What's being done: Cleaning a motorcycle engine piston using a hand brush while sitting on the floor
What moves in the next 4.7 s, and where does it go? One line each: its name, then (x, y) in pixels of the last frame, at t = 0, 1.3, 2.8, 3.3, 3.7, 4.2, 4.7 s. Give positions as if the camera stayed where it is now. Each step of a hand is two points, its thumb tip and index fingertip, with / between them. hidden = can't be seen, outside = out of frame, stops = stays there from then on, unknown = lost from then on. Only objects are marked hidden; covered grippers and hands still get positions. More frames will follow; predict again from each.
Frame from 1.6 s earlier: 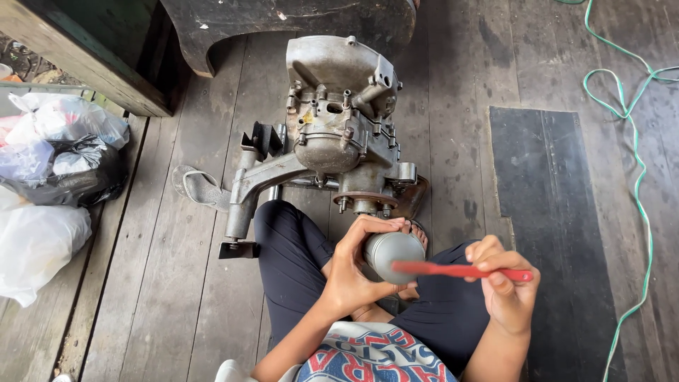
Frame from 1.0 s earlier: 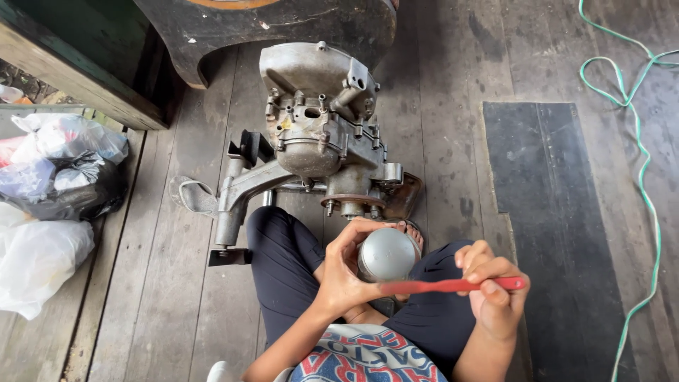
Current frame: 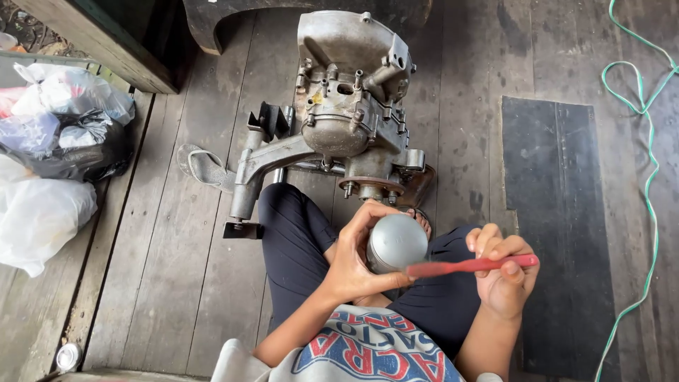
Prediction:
gray metal piston: (398, 244) (409, 251) (399, 256) (383, 250) (380, 252) (395, 253) (417, 258)
red toothbrush: (472, 265) (481, 266) (464, 278) (468, 260) (470, 266) (461, 277) (482, 283)
left hand: (412, 278)/(401, 222) (416, 273)/(411, 228) (411, 283)/(401, 232) (397, 275)/(387, 225) (394, 275)/(381, 228) (406, 281)/(395, 230) (428, 280)/(419, 233)
right hand: (507, 263)/(494, 260) (516, 269)/(503, 267) (498, 276)/(482, 276) (501, 263)/(488, 262) (502, 270)/(489, 269) (493, 280)/(480, 278) (515, 287)/(499, 285)

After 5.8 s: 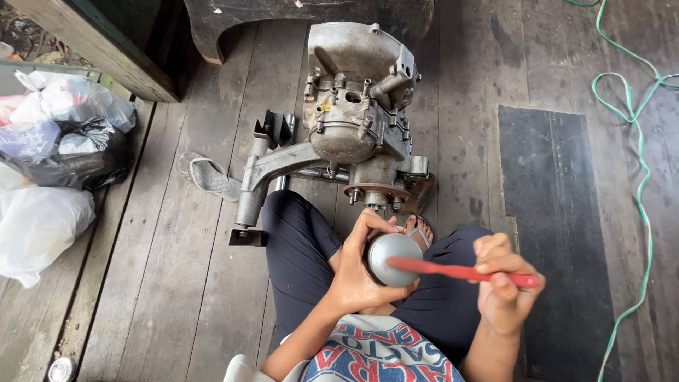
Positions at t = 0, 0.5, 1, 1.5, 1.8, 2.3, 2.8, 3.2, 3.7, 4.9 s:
gray metal piston: (395, 259) (394, 249) (400, 256) (415, 257) (426, 257) (425, 254) (412, 251) (405, 249) (406, 248) (432, 258)
red toothbrush: (463, 273) (443, 275) (457, 265) (481, 254) (484, 264) (481, 262) (461, 269) (463, 260) (458, 265) (501, 277)
left hand: (413, 282)/(395, 237) (406, 276)/(391, 229) (415, 274)/(397, 231) (428, 279)/(415, 231) (435, 279)/(426, 234) (435, 275)/(424, 232) (424, 270)/(412, 229) (419, 269)/(406, 227) (419, 267)/(406, 227) (441, 283)/(430, 237)
right hand: (495, 275)/(480, 273) (472, 277)/(459, 271) (491, 262)/(471, 262) (512, 255)/(492, 254) (513, 269)/(500, 266) (510, 264)/(498, 265) (492, 264)/(474, 267) (495, 254)/(477, 259) (487, 261)/(472, 264) (532, 273)/(523, 278)

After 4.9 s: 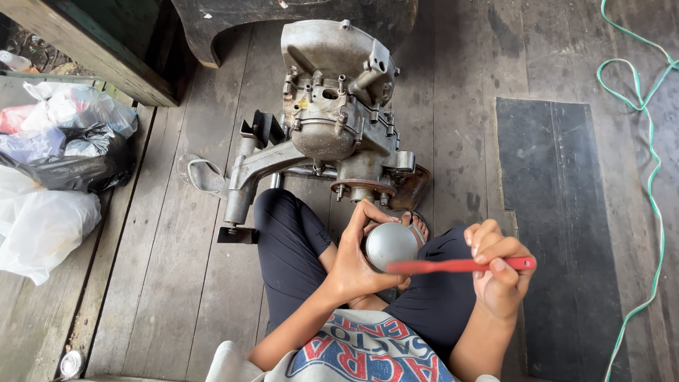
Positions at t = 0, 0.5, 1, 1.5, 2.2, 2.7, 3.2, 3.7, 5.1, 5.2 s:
gray metal piston: (392, 247) (373, 240) (362, 234) (353, 233) (368, 241) (393, 252) (385, 251) (360, 240) (388, 248) (395, 249)
red toothbrush: (462, 265) (452, 246) (443, 244) (446, 237) (454, 254) (476, 265) (474, 244) (444, 245) (463, 241) (470, 244)
left hand: (401, 272)/(389, 226) (390, 265)/(370, 216) (384, 257)/(361, 211) (377, 255)/(352, 210) (391, 262)/(367, 215) (414, 276)/(392, 226) (409, 278)/(388, 226) (380, 265)/(362, 215) (405, 270)/(388, 223) (413, 272)/(395, 224)
right hand: (491, 260)/(483, 265) (485, 244)/(475, 248) (474, 232)/(462, 242) (474, 225)/(465, 235) (486, 242)/(474, 250) (510, 256)/(497, 265) (510, 242)/(495, 247) (474, 232)/(464, 243) (497, 233)/(479, 240) (505, 237)/(486, 244)

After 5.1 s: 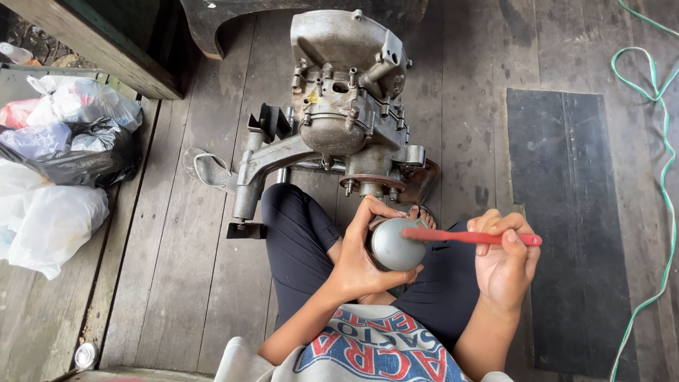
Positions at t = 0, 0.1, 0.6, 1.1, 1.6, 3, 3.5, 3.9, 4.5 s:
gray metal piston: (398, 244) (405, 245) (409, 249) (379, 245) (368, 246) (420, 253) (408, 249) (386, 244) (377, 243)
red toothbrush: (472, 237) (480, 239) (481, 252) (456, 234) (437, 234) (492, 250) (480, 257) (461, 259) (449, 254)
left hand: (415, 266)/(397, 219) (422, 267)/(404, 220) (429, 270)/(410, 224) (391, 254)/(376, 220) (380, 255)/(365, 223) (431, 269)/(423, 234) (421, 259)/(412, 228) (404, 254)/(384, 221) (393, 250)/(374, 222)
right hand: (507, 229)/(488, 235) (515, 233)/(496, 239) (517, 244)/(499, 251) (489, 227)/(475, 236) (465, 219)/(454, 231) (523, 251)/(510, 250) (512, 257)/(498, 255) (491, 253)/(477, 254) (479, 249)/(464, 249)

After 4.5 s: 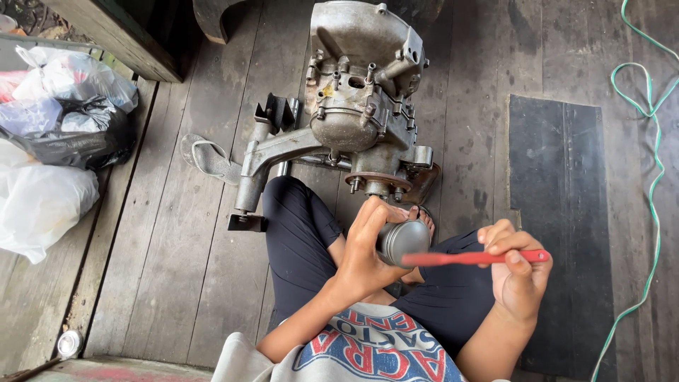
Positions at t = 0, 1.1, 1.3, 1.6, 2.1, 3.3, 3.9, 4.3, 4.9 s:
gray metal piston: (405, 243) (411, 239) (413, 239) (416, 239) (402, 232) (397, 235) (423, 243) (431, 250) (402, 243)
red toothbrush: (475, 258) (490, 254) (496, 249) (491, 263) (489, 253) (478, 247) (499, 260) (517, 255) (485, 252)
left hand: (420, 251)/(404, 221) (433, 258)/(409, 215) (441, 261)/(412, 215) (441, 263)/(412, 214) (426, 248)/(396, 207) (421, 252)/(393, 209) (442, 261)/(422, 213) (454, 271)/(433, 220) (422, 265)/(402, 216)
right hand: (508, 254)/(491, 254) (528, 248)/(506, 255) (532, 248)/(514, 252) (528, 255)/(506, 261) (525, 249)/(507, 255) (514, 241)/(495, 248) (532, 257)/(520, 258) (552, 258)/(543, 258) (517, 248)/(508, 251)

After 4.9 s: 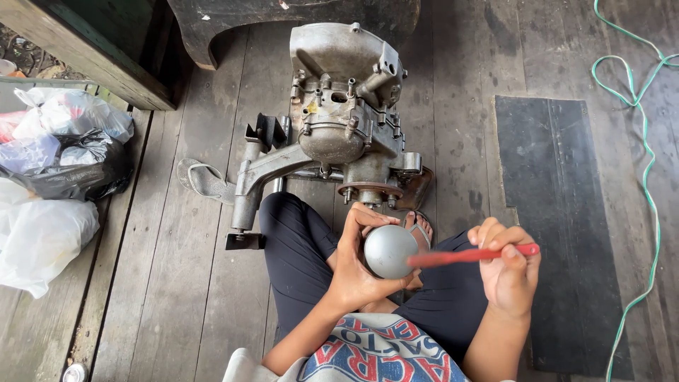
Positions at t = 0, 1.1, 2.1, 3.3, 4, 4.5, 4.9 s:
gray metal piston: (390, 251) (385, 246) (429, 257) (397, 249) (411, 261) (430, 261) (433, 261)
red toothbrush: (473, 255) (461, 258) (516, 253) (473, 232) (475, 252) (495, 250) (497, 260)
left hand: (411, 271)/(388, 225) (414, 268)/(381, 220) (454, 279)/(430, 228) (421, 258)/(393, 225) (425, 256)/(396, 218) (439, 275)/(432, 239) (448, 269)/(436, 237)
right hand: (503, 249)/(494, 252) (492, 241)/(479, 253) (552, 253)/(538, 252) (507, 226)/(492, 232) (509, 236)/(496, 249) (528, 250)/(518, 251) (531, 257)/(520, 261)

